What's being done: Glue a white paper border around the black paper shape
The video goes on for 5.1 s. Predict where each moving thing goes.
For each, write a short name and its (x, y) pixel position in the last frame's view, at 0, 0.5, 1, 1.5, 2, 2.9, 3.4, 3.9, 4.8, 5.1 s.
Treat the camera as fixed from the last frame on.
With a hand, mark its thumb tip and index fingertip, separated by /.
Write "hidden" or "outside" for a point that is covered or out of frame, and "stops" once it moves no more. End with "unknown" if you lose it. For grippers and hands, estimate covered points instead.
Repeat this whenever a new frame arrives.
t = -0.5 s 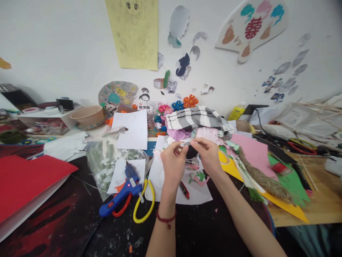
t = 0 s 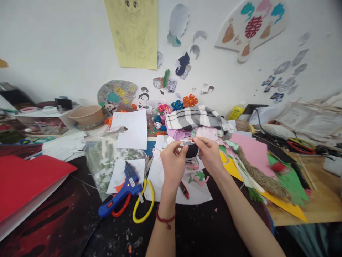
black paper shape with white border: (192, 150) (191, 150) (191, 150) (190, 140) (196, 137) (195, 139) (190, 140) (180, 135) stops
left hand: (186, 145)/(186, 144) (186, 145)/(186, 144) (187, 146)/(186, 144) (185, 144)/(182, 140) (175, 142)/(176, 144) (176, 141)/(179, 152) (187, 144)/(184, 144) (178, 140)/(174, 140) (180, 141)/(175, 142) (182, 141)/(177, 142)
right hand: (193, 139)/(191, 140) (196, 136)/(193, 137) (194, 139)/(194, 140) (189, 143)/(189, 141) (195, 140)/(198, 144) (197, 139)/(197, 144) (194, 141)/(193, 144) (194, 143)/(193, 145) (192, 141)/(191, 142) (192, 142)/(192, 142)

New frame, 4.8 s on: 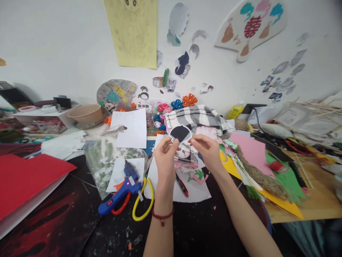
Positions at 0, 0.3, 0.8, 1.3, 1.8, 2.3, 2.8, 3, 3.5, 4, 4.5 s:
black paper shape with white border: (180, 133) (182, 134) (182, 134) (179, 133) (178, 133) (182, 135) (197, 136) (197, 141) (196, 148) (186, 155) (187, 155)
left hand: (179, 140)/(175, 140) (181, 140)/(177, 141) (181, 140)/(177, 140) (178, 139)/(173, 140) (177, 139)/(172, 140) (179, 140)/(179, 141) (188, 143)/(187, 143) (187, 142)/(187, 144) (160, 182)/(164, 179) (124, 196)/(120, 188) (110, 202)/(113, 193)
right hand: (192, 140)/(191, 141) (192, 141)/(191, 140) (192, 142)/(191, 142) (200, 137)/(198, 138) (198, 137)/(199, 145) (185, 150)/(184, 142) (190, 143)/(191, 144) (190, 143)/(191, 146) (186, 147)/(189, 150) (177, 156)/(183, 159) (179, 156)/(181, 158)

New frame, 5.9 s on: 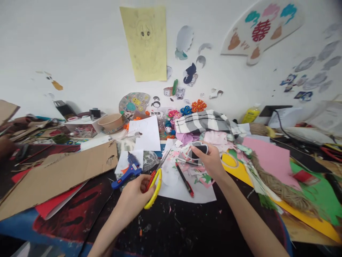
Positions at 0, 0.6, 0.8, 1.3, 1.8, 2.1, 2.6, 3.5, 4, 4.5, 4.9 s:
black paper shape with white border: (199, 151) (202, 122) (197, 123) (205, 183) (208, 195) (208, 145) (206, 85) (190, 98) (200, 97) (229, 87) (234, 89)
scissors with yellow and red handles: (156, 176) (175, 120) (187, 123) (180, 133) (175, 139) (183, 129) (176, 92) (166, 98) (182, 101) (192, 106) (195, 107)
left hand: (154, 185)/(153, 180) (188, 127)/(176, 120) (197, 126)/(186, 124) (188, 135)/(181, 135) (184, 140)/(178, 141) (203, 137)/(186, 132) (198, 93)/(182, 93) (185, 97)/(172, 97) (199, 103)/(185, 100) (195, 116)/(188, 103) (199, 117)/(191, 105)
right hand: (192, 147)/(193, 151) (205, 102)/(202, 107) (211, 97)/(209, 102) (193, 140)/(192, 143) (203, 198)/(201, 187) (205, 149)/(210, 146) (208, 107)/(217, 87) (202, 113)/(204, 120) (198, 104)/(199, 105) (224, 92)/(225, 89) (225, 94)/(226, 93)

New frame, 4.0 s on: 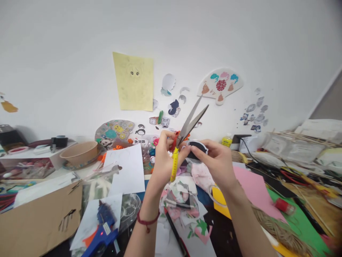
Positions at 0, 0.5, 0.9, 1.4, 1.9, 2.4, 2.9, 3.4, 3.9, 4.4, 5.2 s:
black paper shape with white border: (197, 148) (223, 142) (229, 145) (227, 147) (224, 149) (226, 150) (229, 150) (224, 150) (220, 147) (237, 149) (245, 152)
scissors with yellow and red handles: (177, 146) (185, 151) (188, 152) (188, 153) (191, 154) (191, 155) (192, 156) (182, 147) (185, 147) (190, 154) (193, 156)
left hand: (192, 146)/(177, 142) (189, 158)/(180, 144) (192, 160)/(183, 146) (196, 160)/(184, 148) (199, 161)/(186, 150) (198, 163)/(188, 151) (199, 163)/(189, 153) (202, 149)/(185, 145) (207, 148)/(188, 142) (192, 163)/(186, 147) (199, 165)/(191, 151)
right hand: (192, 148)/(191, 148) (215, 139)/(215, 136) (217, 142)/(217, 141) (215, 143)/(215, 142) (217, 142)/(217, 144) (219, 143)/(218, 144) (219, 144)/(220, 145) (211, 145)/(212, 145) (208, 144)/(209, 142) (216, 143)/(221, 154) (218, 147)/(221, 150)

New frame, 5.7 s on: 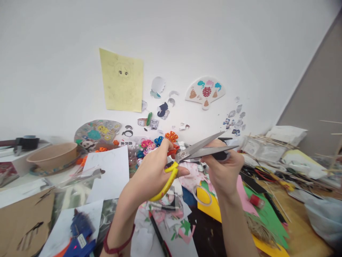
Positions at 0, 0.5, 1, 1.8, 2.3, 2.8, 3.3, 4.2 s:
black paper shape with white border: (219, 154) (220, 156) (214, 152) (218, 154) (218, 155) (208, 151) (196, 158) (184, 155)
scissors with yellow and red handles: (176, 159) (176, 161) (171, 157) (176, 158) (175, 160) (162, 147) (165, 145) (157, 143)
left hand: (181, 167)/(174, 155) (181, 168)/(171, 159) (172, 166)/(167, 152) (180, 167)/(174, 155) (177, 168)/(170, 159) (179, 147)/(167, 147) (188, 148)/(170, 144) (179, 148)/(163, 144)
right hand: (199, 150)/(203, 156) (200, 151)/(203, 157) (199, 149)/(201, 152) (199, 149)/(202, 151) (200, 151)/(202, 154) (194, 150)/(197, 153) (182, 161)/(187, 163) (185, 159)/(184, 151)

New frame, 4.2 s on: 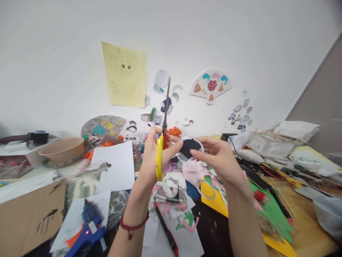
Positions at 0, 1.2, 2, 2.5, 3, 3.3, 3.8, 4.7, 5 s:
black paper shape with white border: (190, 148) (223, 142) (222, 144) (223, 144) (202, 149) (199, 146) (191, 139) (189, 153) (189, 156)
scissors with yellow and red handles: (162, 136) (182, 151) (180, 152) (180, 153) (172, 144) (170, 142) stops
left hand: (185, 142)/(168, 138) (190, 155)/(176, 148) (189, 158)/(176, 149) (186, 161)/(176, 152) (188, 145)/(171, 143) (189, 144)/(172, 140) (186, 145)/(169, 141) stops
right hand: (190, 152)/(189, 145) (212, 141)/(215, 140) (212, 141)/(213, 143) (211, 143)/(214, 143) (205, 142)/(206, 140) (196, 145)/(198, 135) (195, 144)/(198, 142) (192, 148)/(192, 152) (191, 148)/(191, 154)

